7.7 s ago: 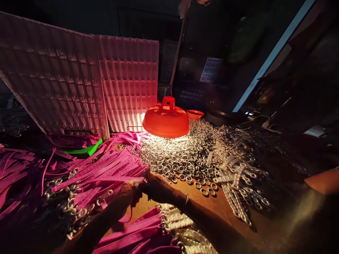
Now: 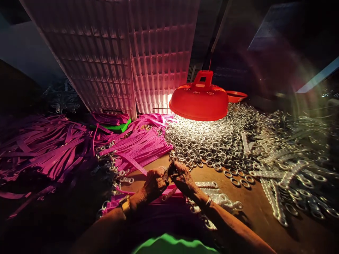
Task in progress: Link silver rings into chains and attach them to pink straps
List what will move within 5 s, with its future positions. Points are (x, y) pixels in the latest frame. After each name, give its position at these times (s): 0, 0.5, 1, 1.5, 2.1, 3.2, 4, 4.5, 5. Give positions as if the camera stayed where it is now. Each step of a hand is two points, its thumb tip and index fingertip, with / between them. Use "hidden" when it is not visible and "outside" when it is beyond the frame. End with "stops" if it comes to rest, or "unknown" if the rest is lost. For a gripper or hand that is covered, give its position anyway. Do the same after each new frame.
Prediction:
pink strap with metal clasp: (168, 185) (170, 188) (167, 185) (156, 183) (162, 171) (161, 164) (164, 166) (165, 172) (166, 173)
right hand: (174, 173)/(173, 173) (170, 171)/(171, 170) (165, 169)/(164, 173) (170, 162)/(171, 163) (181, 170)/(182, 170) (176, 162)/(176, 166) (171, 165)/(171, 165) (171, 167)/(171, 171) (171, 169)/(171, 169)

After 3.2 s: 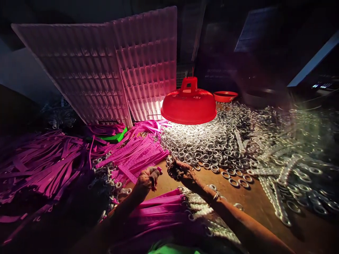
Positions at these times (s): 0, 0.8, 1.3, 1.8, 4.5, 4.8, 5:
pink strap with metal clasp: (156, 171) (159, 173) (160, 180) (162, 180) (168, 224) (167, 225) (166, 225)
left hand: (162, 171)/(161, 173) (161, 171)/(159, 181) (167, 178)/(163, 185) (165, 178)/(161, 186) (169, 215)/(166, 235) (168, 215)/(159, 238) (169, 219)/(164, 245)
right hand: (171, 169)/(171, 172) (167, 171)/(167, 172) (167, 173)/(167, 178) (167, 176)/(168, 176) (172, 230)/(170, 231) (176, 233)/(176, 234) (172, 229)/(175, 234)

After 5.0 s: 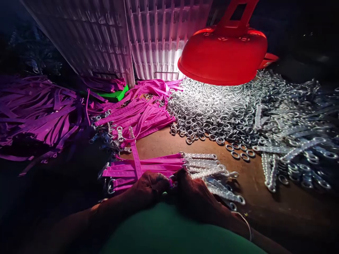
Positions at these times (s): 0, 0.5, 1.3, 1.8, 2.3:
pink strap with metal clasp: (169, 182) (167, 189) stops
left hand: (176, 180)/(167, 197) (176, 195)/(162, 205) (176, 191)/(166, 200) (176, 196)/(163, 204) (173, 193)/(160, 204)
right hand: (173, 185)/(174, 188) (177, 201)/(173, 195) (180, 196)/(175, 194) (179, 196)/(182, 200) (184, 196)/(186, 203)

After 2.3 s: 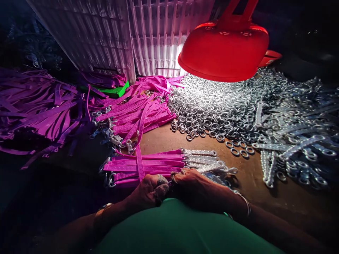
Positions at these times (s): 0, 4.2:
right hand: (184, 189)/(186, 196) (205, 105)/(200, 103)

